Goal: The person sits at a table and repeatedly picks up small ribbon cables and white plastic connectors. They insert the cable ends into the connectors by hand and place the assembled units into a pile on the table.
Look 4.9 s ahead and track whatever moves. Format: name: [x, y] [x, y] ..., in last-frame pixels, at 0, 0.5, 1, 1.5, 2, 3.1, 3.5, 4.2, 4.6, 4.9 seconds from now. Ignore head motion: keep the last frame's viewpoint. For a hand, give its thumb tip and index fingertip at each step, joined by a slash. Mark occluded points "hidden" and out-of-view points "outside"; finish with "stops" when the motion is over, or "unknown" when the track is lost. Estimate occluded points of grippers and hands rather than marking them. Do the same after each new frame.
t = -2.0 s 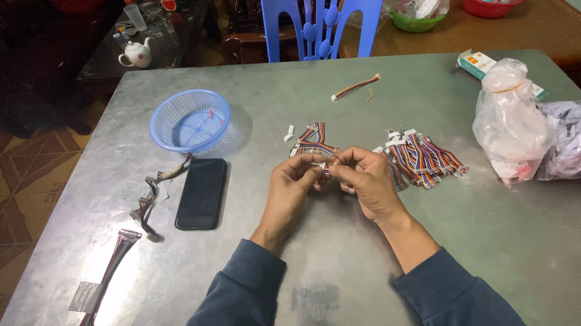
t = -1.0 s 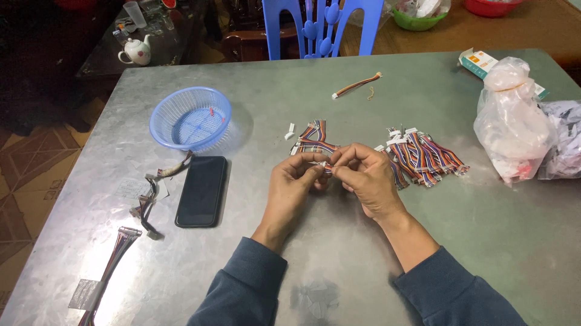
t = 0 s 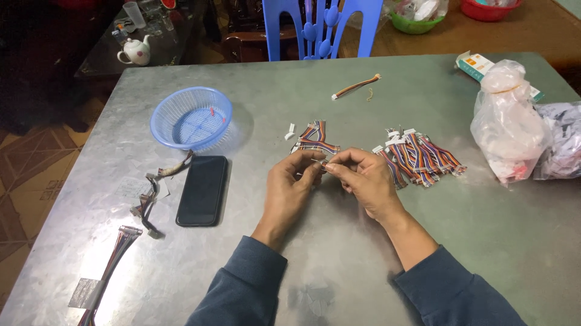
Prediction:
multicolored ribbon cable: [330, 168] [368, 160] [370, 165] [372, 171] hidden hidden hidden hidden hidden hidden
white plastic connector: [324, 163] [362, 143] [359, 150] [356, 157] hidden hidden hidden hidden hidden hidden
pile of ribbon cables with connectors: [422, 158] [422, 158] [422, 158] [422, 158] [426, 168] [404, 219] [402, 229] [398, 217] [389, 243] [419, 239]
multicolored ribbon cable: hidden [328, 175] [328, 175] [328, 175] [328, 175] [333, 256] [350, 305] [326, 272] [327, 285] [331, 286]
multicolored ribbon cable: [319, 145] [319, 145] [319, 145] [338, 166] [336, 204] [337, 229] [363, 284] [340, 319] stops
small bunch of ribbon cables: [314, 131] [314, 131] [314, 131] [314, 131] [314, 131] [314, 206] [315, 247] stops
left hand: [318, 167]/[324, 156] [299, 160]/[301, 147] [294, 157]/[290, 146] [272, 148]/[273, 139] [286, 150]/[291, 153] [330, 221]/[330, 196] [344, 272]/[326, 225] [300, 269]/[292, 253] [307, 283]/[293, 279] [297, 284]/[296, 284]
right hand: [329, 168]/[329, 165] [369, 147]/[370, 148] [321, 158]/[328, 138] [283, 166]/[277, 157] [359, 156]/[400, 122] [381, 225]/[373, 193] [380, 234]/[375, 198] [375, 220]/[392, 177] [388, 231]/[401, 214] [330, 299]/[330, 264]

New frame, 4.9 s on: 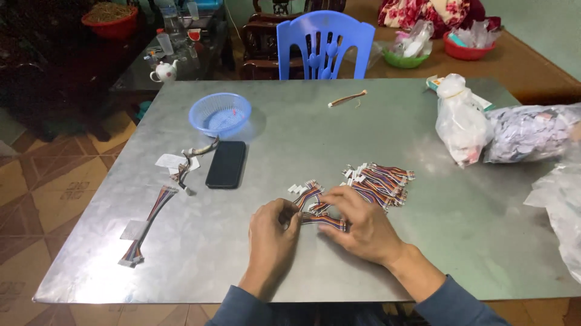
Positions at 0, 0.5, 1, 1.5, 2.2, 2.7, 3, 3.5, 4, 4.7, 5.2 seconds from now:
multicolored ribbon cable: [323, 220] [330, 203] [345, 187] [323, 195] [318, 194] [334, 194] [331, 191] [330, 195] [324, 197] [326, 205] [327, 207]
white plastic connector: hidden hidden hidden hidden hidden [293, 223] [298, 214] [306, 201] [305, 198] [308, 201] [310, 204]
left hand: [298, 215]/[298, 216] [299, 212]/[300, 209] [299, 207]/[300, 204] [335, 222]/[315, 202] [316, 205]/[319, 207] [292, 234]/[298, 218] [295, 219]/[296, 211] [311, 201]/[309, 195] [306, 203]/[307, 190] [308, 205]/[309, 190] [309, 208]/[311, 194]
right hand: [323, 225]/[323, 199] [331, 206]/[330, 201] [349, 181]/[347, 180] [329, 195]/[330, 193] [321, 200]/[321, 200] [328, 192]/[330, 189] [328, 196]/[329, 193] [325, 199]/[330, 197] [316, 205]/[320, 204] [317, 209]/[321, 207] [317, 214]/[319, 210]

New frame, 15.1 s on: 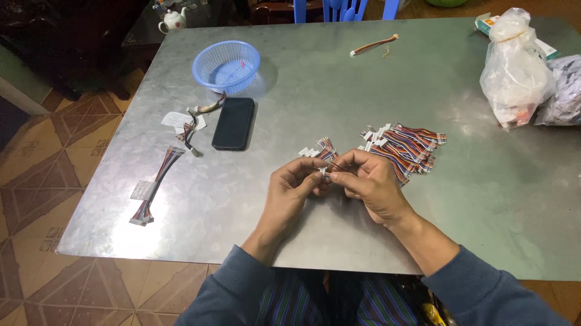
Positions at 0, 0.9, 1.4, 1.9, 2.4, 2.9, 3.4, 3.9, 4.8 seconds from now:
multicolored ribbon cable: [333, 168] [333, 170] [333, 170] [333, 169] [333, 169] [333, 170] [331, 174] [331, 176] [371, 156]
white plastic connector: [323, 171] [323, 170] [324, 172] [326, 171] [324, 171] [324, 172] [323, 172] [324, 172] [356, 149]
left hand: [323, 173]/[327, 163] [322, 173]/[325, 162] [322, 173]/[327, 164] [325, 171]/[326, 166] [322, 173]/[326, 164] [324, 173]/[328, 164] [322, 174]/[327, 165] [323, 173]/[328, 164] [291, 158]/[290, 147]
right hand: [330, 176]/[332, 171] [329, 175]/[336, 174] [329, 176]/[333, 171] [328, 177]/[333, 172] [329, 175]/[334, 174] [329, 176]/[333, 172] [333, 174]/[338, 174] [333, 176]/[337, 176] [364, 155]/[364, 152]

